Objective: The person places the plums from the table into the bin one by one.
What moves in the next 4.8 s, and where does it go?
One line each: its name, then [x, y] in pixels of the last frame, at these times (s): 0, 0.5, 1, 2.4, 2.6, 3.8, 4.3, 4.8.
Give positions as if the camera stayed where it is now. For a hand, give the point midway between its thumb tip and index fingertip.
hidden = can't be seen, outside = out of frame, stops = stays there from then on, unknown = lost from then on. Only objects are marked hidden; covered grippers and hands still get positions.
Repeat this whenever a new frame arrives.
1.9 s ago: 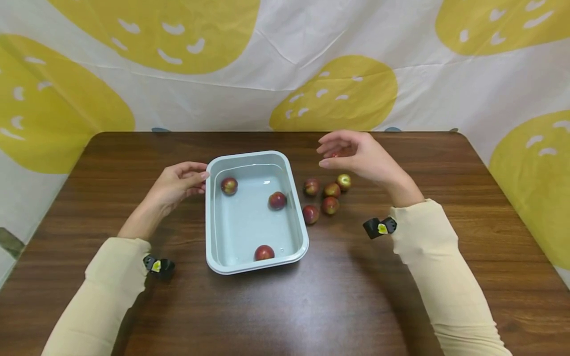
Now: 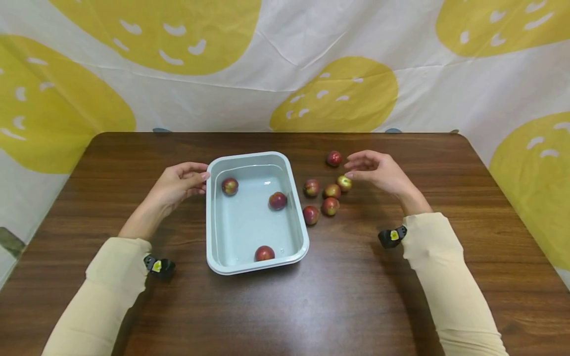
yellow-green and red plum: [344, 183] [344, 183] [344, 182] [343, 182] [344, 181] [347, 172] [346, 166] [344, 160]

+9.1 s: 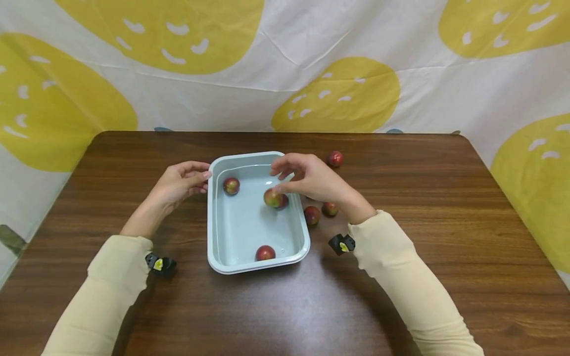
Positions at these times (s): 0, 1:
yellow-green and red plum: [273, 198] [254, 209]
right hand: [279, 180] [292, 173]

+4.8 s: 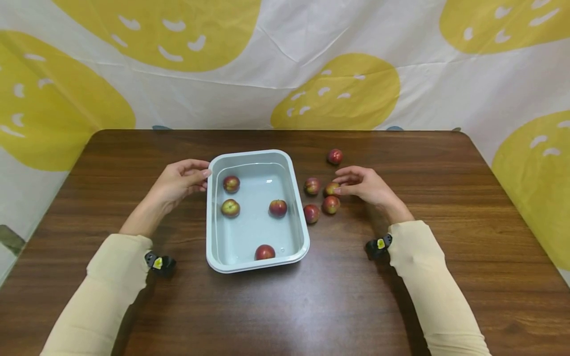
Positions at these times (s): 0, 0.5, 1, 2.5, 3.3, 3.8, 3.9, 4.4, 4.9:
red and yellow plum: [332, 189] [332, 190] [332, 189] [337, 182] [337, 171] [335, 166] [334, 165] [326, 161] [318, 161]
right hand: [337, 182] [337, 183] [337, 183] [341, 175] [342, 166] [339, 160] [338, 159] [332, 155] [322, 156]

